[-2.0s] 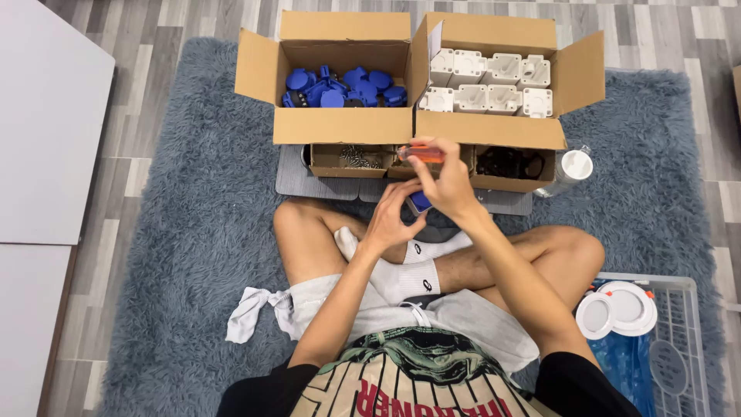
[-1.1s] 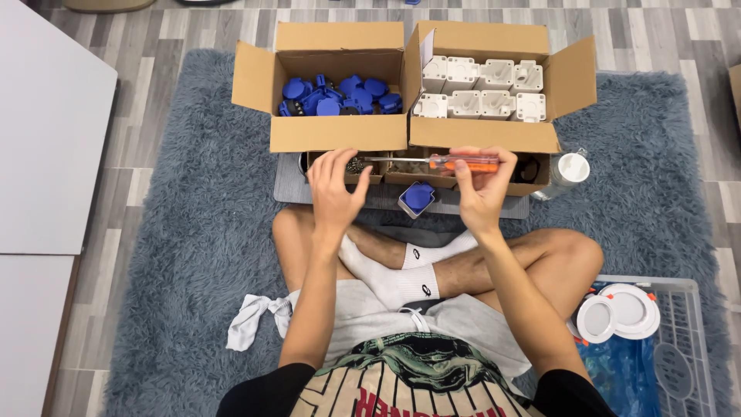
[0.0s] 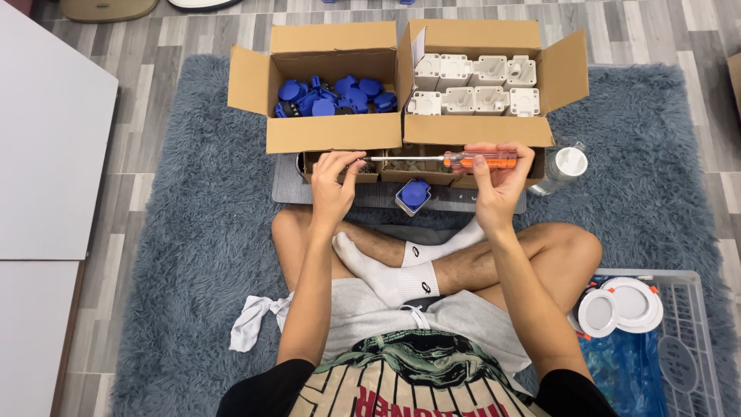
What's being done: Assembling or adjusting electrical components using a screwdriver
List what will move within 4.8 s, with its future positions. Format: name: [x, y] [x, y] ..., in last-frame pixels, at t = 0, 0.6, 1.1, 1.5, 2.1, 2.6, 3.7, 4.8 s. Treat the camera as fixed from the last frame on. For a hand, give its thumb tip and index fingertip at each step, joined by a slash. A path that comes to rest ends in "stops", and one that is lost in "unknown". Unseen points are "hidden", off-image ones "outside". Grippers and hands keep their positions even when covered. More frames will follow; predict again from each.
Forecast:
orange-handled screwdriver: [449, 159] [469, 168] [484, 175] [510, 169] [485, 166] [468, 162] [442, 170] [439, 166]
small metal screw: [364, 159] [378, 177] [397, 187] [422, 204] [428, 192] [425, 188] hidden hidden
left hand: [362, 160]/[367, 155] [378, 182]/[379, 174] [389, 188]/[399, 184] [418, 209]/[421, 197] [418, 211]/[417, 188] [423, 210]/[416, 187] [422, 220]/[416, 195] [423, 222]/[417, 196]
right hand: [480, 155]/[501, 147] [494, 168]/[529, 142] [509, 173]/[544, 145] [531, 161]/[587, 119] [493, 165]/[526, 128] [473, 161]/[497, 125] [439, 177]/[432, 133] [427, 162]/[427, 128]

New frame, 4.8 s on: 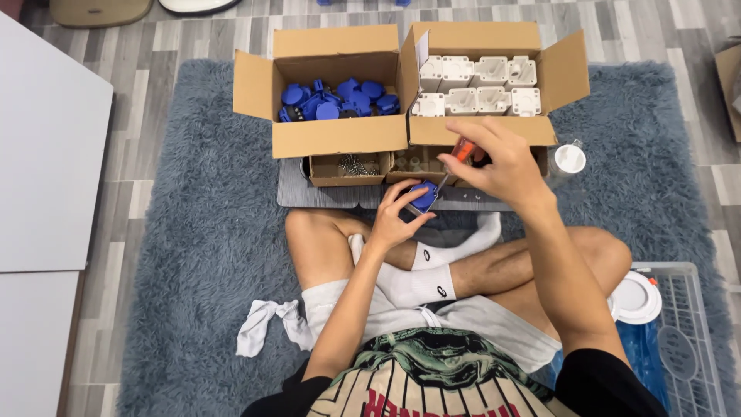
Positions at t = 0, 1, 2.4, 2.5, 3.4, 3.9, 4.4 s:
right hand: [444, 155]/[446, 121] [443, 162]/[443, 126] [441, 153]/[448, 127] [447, 154]/[448, 122] [470, 168]/[447, 142] [457, 177]/[459, 144] [457, 163]/[483, 148]

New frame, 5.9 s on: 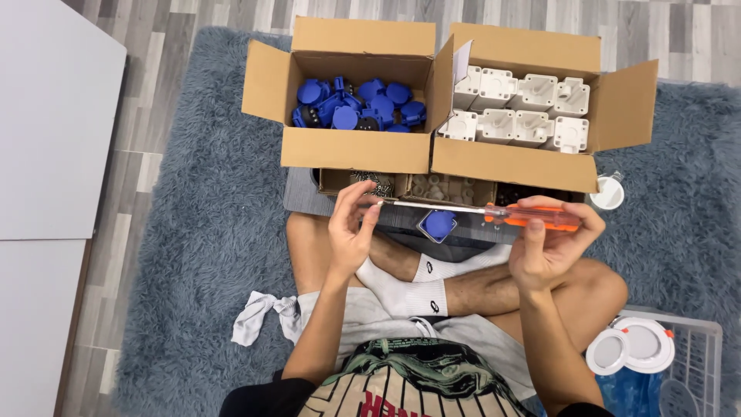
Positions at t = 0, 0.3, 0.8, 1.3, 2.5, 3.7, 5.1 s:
orange-handled screwdriver: [492, 213] [494, 217] [503, 220] [503, 227] [439, 237] [429, 208] [434, 222]
small metal screw: [382, 202] [389, 211] [396, 211] [396, 213] hidden hidden hidden
left hand: [377, 205]/[371, 182] [382, 211]/[387, 202] [391, 215]/[388, 209] [390, 214]/[388, 212] [437, 246]/[443, 224] [433, 214]/[442, 193] [447, 229]/[452, 204]
right hand: [538, 219]/[570, 210] [541, 223]/[570, 212] [554, 226]/[584, 217] [546, 236]/[578, 227] [449, 251]/[478, 210] [431, 233]/[440, 219] [430, 238]/[440, 226]

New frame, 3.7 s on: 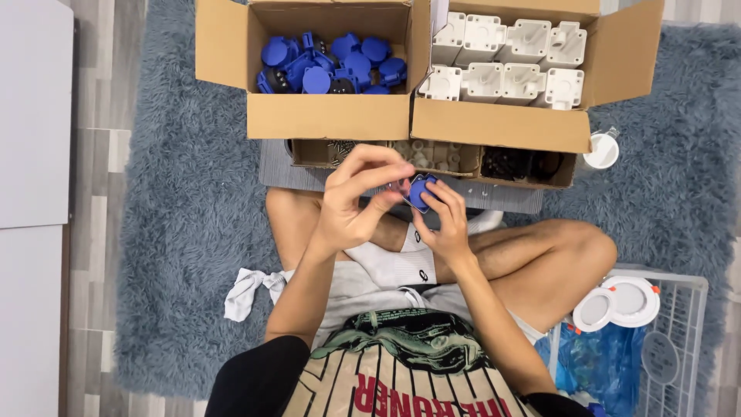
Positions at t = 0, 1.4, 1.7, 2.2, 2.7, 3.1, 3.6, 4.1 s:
orange-handled screwdriver: [399, 189] [407, 203] stops
left hand: [405, 195]/[413, 171] [421, 210]/[425, 183] [417, 216]/[429, 184] [404, 198]/[432, 180] [408, 201]/[431, 181] [407, 200]/[429, 181] [412, 209]/[428, 185] [426, 215]/[425, 180]

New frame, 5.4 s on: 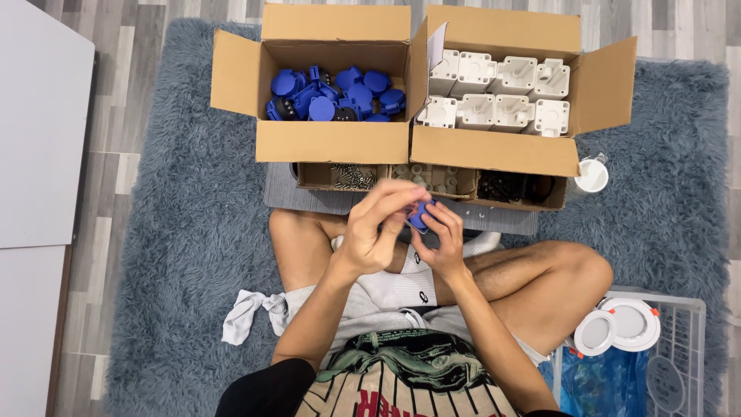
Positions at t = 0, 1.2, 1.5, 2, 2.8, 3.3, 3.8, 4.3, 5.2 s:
orange-handled screwdriver: [411, 207] [408, 211] [406, 215] [404, 213] [348, 197] [329, 176] [333, 175] [313, 218] [345, 234]
small metal screw: hidden hidden hidden hidden hidden hidden hidden [400, 199] [430, 232]
left hand: [406, 211]/[428, 191] [415, 215]/[424, 191] [424, 223]/[425, 197] [412, 217]/[420, 194] [373, 197]/[367, 178] [339, 174]/[305, 163] [343, 173]/[313, 164] [312, 222]/[223, 222] [342, 238]/[263, 209]
right hand: [412, 226]/[422, 215] [413, 227]/[422, 215] [413, 227]/[422, 214] [412, 225]/[422, 214] [417, 222]/[427, 209] [416, 221]/[426, 209] [416, 223]/[425, 211] [415, 225]/[425, 211] [429, 235]/[431, 226]

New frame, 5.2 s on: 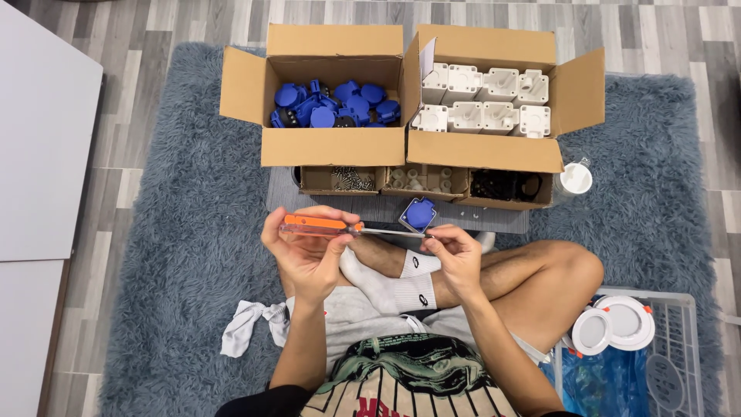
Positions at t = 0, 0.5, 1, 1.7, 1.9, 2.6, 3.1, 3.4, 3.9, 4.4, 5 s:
orange-handled screwdriver: [351, 228] [358, 227] [347, 224] [349, 212] [354, 209] [373, 198] [402, 205] stops
small metal screw: [428, 236] [423, 242] [407, 237] [394, 220] [395, 218] hidden hidden hidden hidden hidden hidden
left hand: [347, 233]/[276, 204] [358, 233]/[287, 196] [352, 230]/[288, 192] [355, 216]/[304, 182] [361, 215]/[313, 181] [388, 207]/[355, 172] [416, 215]/[412, 189] [413, 219]/[415, 192] [416, 218]/[416, 187] [413, 217]/[418, 186] [419, 213]/[414, 182]
right hand: [428, 239]/[429, 231] [419, 248]/[425, 238] [430, 236]/[414, 220] [411, 225]/[412, 203] stops

